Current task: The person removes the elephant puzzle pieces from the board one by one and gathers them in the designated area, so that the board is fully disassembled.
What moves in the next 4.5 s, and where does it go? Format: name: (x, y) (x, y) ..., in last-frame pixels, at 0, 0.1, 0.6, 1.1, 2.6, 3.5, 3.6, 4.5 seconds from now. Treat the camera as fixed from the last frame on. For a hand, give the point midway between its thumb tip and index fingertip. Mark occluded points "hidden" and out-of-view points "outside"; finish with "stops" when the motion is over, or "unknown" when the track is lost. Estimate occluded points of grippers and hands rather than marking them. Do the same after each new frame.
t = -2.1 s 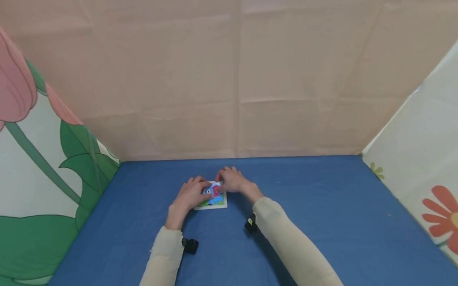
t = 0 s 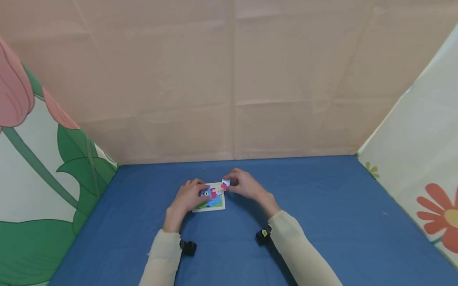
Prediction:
white and pink corner puzzle piece: hidden (227, 184) (236, 185) (246, 185) (263, 186) stops

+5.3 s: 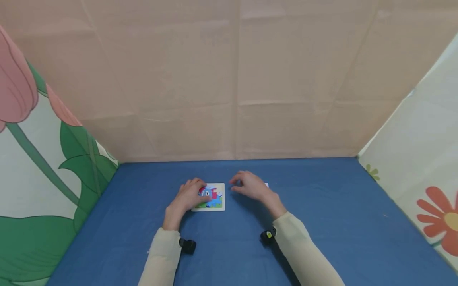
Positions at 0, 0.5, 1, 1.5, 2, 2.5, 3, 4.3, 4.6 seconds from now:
right hand: (239, 187) (231, 189) (225, 188) (223, 190) (223, 189) (223, 188) (223, 188) (226, 186) (230, 186)

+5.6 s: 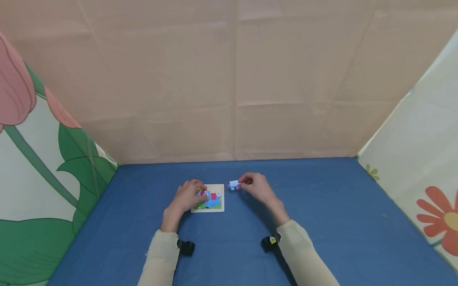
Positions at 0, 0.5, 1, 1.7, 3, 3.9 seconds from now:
pale blue edge puzzle piece: (234, 185) (241, 185) (245, 185) stops
right hand: (248, 183) (254, 184) (259, 184) (261, 183) (243, 187) (225, 188)

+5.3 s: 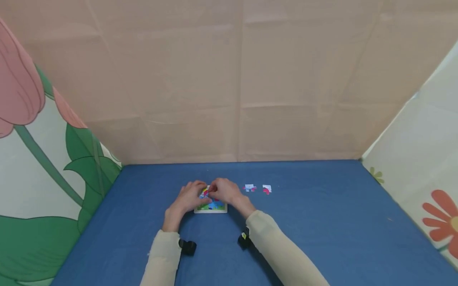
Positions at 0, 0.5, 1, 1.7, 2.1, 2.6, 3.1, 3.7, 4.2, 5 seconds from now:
yellow and pink corner puzzle piece: (205, 191) (207, 191) (216, 192) (231, 189) stops
right hand: (217, 194) (219, 192) (227, 191) (242, 189) (243, 190) (236, 193) (230, 198) stops

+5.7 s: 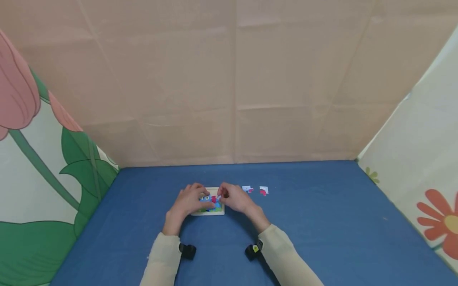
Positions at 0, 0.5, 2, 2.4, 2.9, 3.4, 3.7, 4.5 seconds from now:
pink and blue puzzle piece: (215, 199) (215, 199) (231, 195) (236, 196) (240, 199) (248, 196) (252, 196) (264, 200)
right hand: (227, 198) (226, 197) (241, 194) (247, 195) (252, 197) (260, 194) (265, 195) (277, 198)

